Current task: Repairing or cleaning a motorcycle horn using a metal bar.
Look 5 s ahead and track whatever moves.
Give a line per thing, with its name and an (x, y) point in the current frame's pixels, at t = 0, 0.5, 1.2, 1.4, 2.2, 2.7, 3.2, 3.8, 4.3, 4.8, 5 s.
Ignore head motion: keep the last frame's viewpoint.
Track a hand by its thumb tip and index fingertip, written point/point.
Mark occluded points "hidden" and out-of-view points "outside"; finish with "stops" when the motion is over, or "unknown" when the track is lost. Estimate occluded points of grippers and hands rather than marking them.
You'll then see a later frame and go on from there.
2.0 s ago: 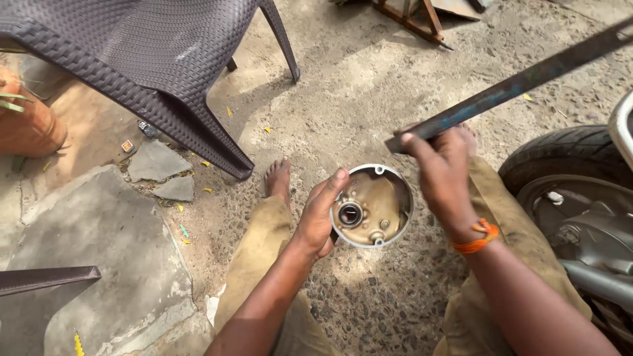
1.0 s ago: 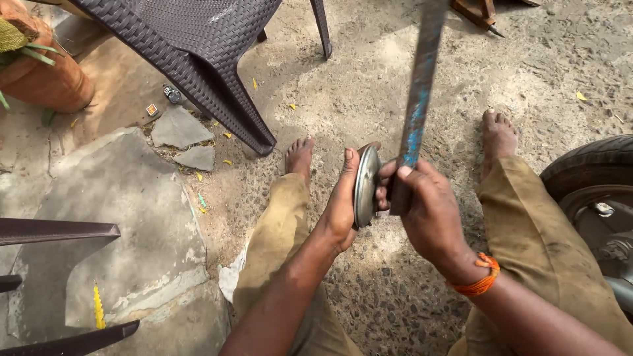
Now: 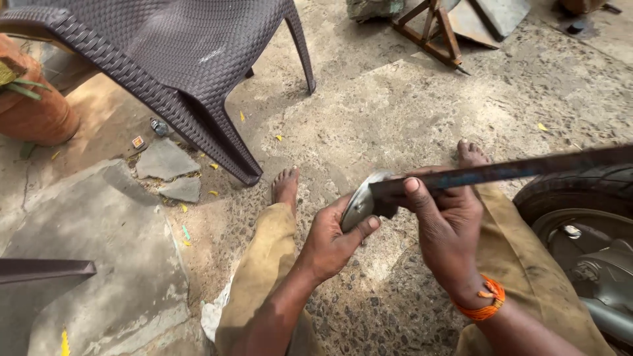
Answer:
round metal horn housing: (364, 201) (365, 202) (364, 197) (360, 197) (351, 195) (367, 213) (365, 216) (366, 219) (365, 220) (368, 217) (373, 222)
flat metal bar with blue paint: (504, 171) (514, 156) (485, 196) (481, 192) (476, 172) (472, 152) (475, 156) (465, 165) (473, 168) (480, 167) (480, 166)
left hand: (381, 227)/(371, 185) (372, 219)/(372, 194) (359, 219)/(370, 188) (353, 223)/(364, 186) (349, 224)/(358, 190) (370, 224)/(369, 214) (372, 225)/(369, 210) (370, 227)/(370, 217) (368, 227)/(368, 217) (368, 227)/(369, 217) (378, 239)/(381, 221)
right hand: (414, 184)/(409, 177) (411, 184)/(438, 160) (385, 211)/(405, 195) (385, 210)/(404, 197) (383, 206)/(402, 190) (400, 187)/(405, 171) (397, 191)/(402, 179) (390, 200)/(393, 188) (389, 201)/(403, 176) (403, 190)/(416, 157) (419, 182)/(439, 145)

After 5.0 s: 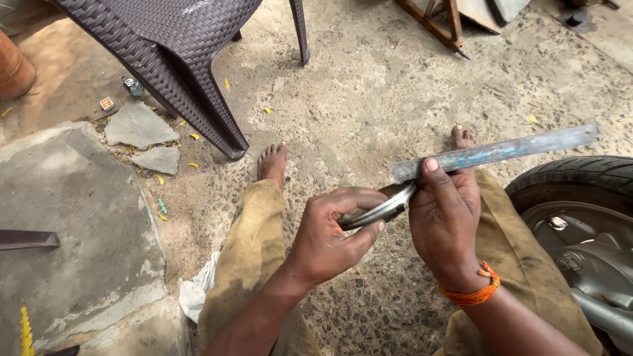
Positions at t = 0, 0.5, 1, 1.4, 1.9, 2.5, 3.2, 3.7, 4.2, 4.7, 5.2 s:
round metal horn housing: (379, 206) (369, 200) (359, 204) (360, 202) (361, 202) (366, 201) (367, 196) (361, 181) (364, 185) stops
flat metal bar with blue paint: (497, 152) (510, 141) (502, 150) (506, 142) (502, 149) (509, 159) (505, 162) (517, 140) (521, 106) (535, 114) (526, 133)
left hand: (383, 223)/(387, 205) (383, 215)/(385, 191) (378, 211)/(380, 187) (377, 211)/(378, 186) (373, 210)/(375, 186) (379, 209)/(379, 183) (378, 206)/(378, 181) (370, 200)/(369, 177) (374, 205)/(379, 180) (371, 208)/(374, 181) (369, 208)/(373, 182)
right hand: (431, 166)/(453, 128) (433, 167)/(440, 145) (413, 182)/(423, 166) (414, 179)/(456, 126) (411, 182)/(441, 144) (408, 185)/(420, 178) (413, 185)/(423, 182) (406, 185)/(439, 141) (406, 181)/(401, 177) (397, 189)/(399, 188) (390, 199)/(394, 196)

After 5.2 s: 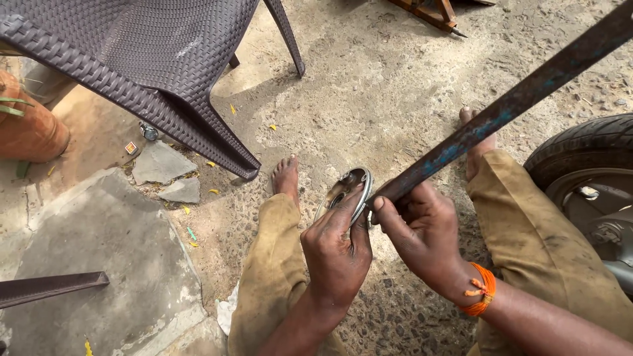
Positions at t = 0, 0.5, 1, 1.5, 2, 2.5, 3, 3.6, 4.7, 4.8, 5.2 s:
round metal horn housing: (352, 192) (352, 194) (351, 191) (349, 190) (349, 193) (352, 192) (348, 188) (355, 179) (335, 181) (336, 184) (333, 189)
flat metal bar with blue paint: (502, 111) (501, 124) (496, 128) (488, 148) (486, 160) (488, 140) (488, 120) (523, 116) (418, 149) (415, 151) (435, 130)
left hand: (362, 210)/(361, 184) (360, 210)/(359, 188) (358, 209)/(358, 183) (359, 208)/(357, 184) (358, 210)/(355, 183) (359, 207)/(356, 186) (359, 206)/(355, 184) (366, 207)/(368, 192) (340, 190)/(317, 144) (338, 190)/(322, 146) (316, 179)/(320, 153)
right hand: (380, 198)/(384, 195) (378, 201)/(381, 201) (372, 205)/(378, 202) (371, 208)/(374, 206) (368, 210)/(372, 208) (372, 204)/(376, 202) (375, 202)/(376, 201) (406, 174)/(406, 164) (376, 189)/(374, 193) (374, 191)/(369, 195) (364, 200)/(358, 200)

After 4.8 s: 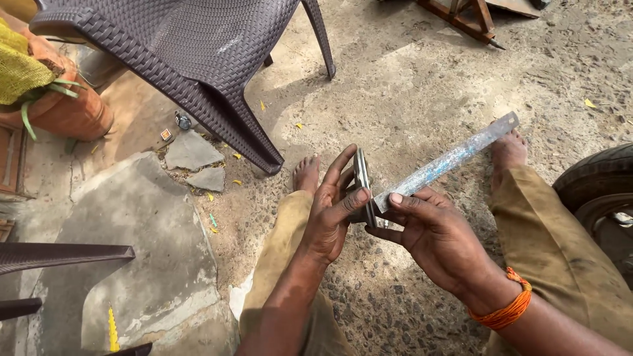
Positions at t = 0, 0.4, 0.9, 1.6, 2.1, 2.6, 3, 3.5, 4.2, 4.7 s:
round metal horn housing: (363, 187) (359, 192) (356, 204) (356, 203) (347, 194) (348, 193) (353, 190) (352, 194) (372, 182) (365, 200)
flat metal bar with blue paint: (447, 161) (470, 141) (491, 146) (487, 162) (476, 153) (506, 145) (509, 160) (504, 157) (537, 148) (493, 141)
left hand: (365, 193)/(352, 149) (344, 180)/(349, 156) (338, 173)/(342, 171) (331, 169)/(348, 179) (318, 165)/(349, 171) (298, 168)/(363, 166) (313, 178)/(365, 178) (313, 193)/(361, 182) (339, 175)/(340, 158) (348, 185)/(364, 154)
right hand: (401, 198)/(396, 201) (391, 205)/(384, 205) (388, 209)/(386, 203) (380, 213)/(376, 202) (378, 215)/(373, 205) (426, 183)/(434, 163) (401, 193)/(402, 184) (401, 196)/(399, 189) (432, 208)/(426, 199) (398, 216)/(394, 208)

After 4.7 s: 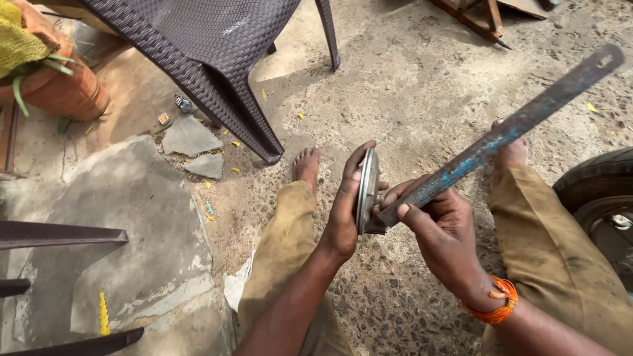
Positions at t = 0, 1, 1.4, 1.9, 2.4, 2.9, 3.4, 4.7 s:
round metal horn housing: (368, 191) (382, 210) (380, 212) (383, 214) (381, 216) (377, 216) (372, 218) (380, 208)
flat metal bar with blue paint: (501, 135) (541, 112) (534, 116) (519, 133) (529, 125) (528, 133) (520, 129) (514, 107)
left hand: (352, 175)/(368, 146) (388, 247)/(407, 172) (403, 250)/(407, 178) (389, 247)/(407, 179) (386, 247)/(408, 182) (382, 247)/(406, 180) (379, 247)/(404, 180) (394, 239)/(395, 170)
right hand: (402, 208)/(398, 200) (429, 190)/(428, 174) (418, 197)/(420, 183) (426, 185)/(420, 179) (415, 192)/(412, 186) (413, 194)/(409, 187) (405, 199)/(403, 193) (412, 196)/(414, 180)

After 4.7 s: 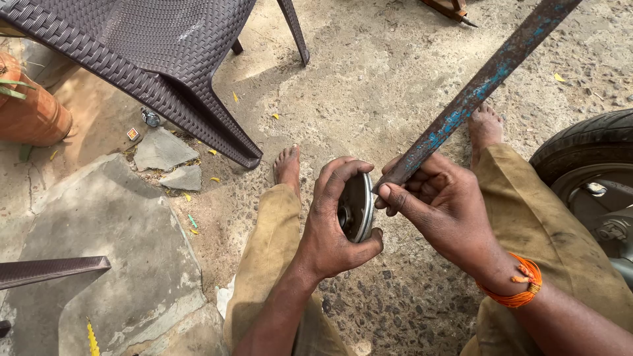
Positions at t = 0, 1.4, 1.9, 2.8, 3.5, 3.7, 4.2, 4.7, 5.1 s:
flat metal bar with blue paint: (478, 91) (494, 128) (491, 138) (489, 159) (488, 143) (491, 134) (493, 124) (493, 138) (493, 148)
right hand: (387, 192)/(387, 175) (379, 210)/(381, 201) (376, 213)/(379, 206) (376, 211)/(378, 209) (374, 211)/(378, 208) (376, 208)/(379, 205) (387, 202)/(386, 195) (379, 210)/(381, 207) (385, 207)/(387, 203)

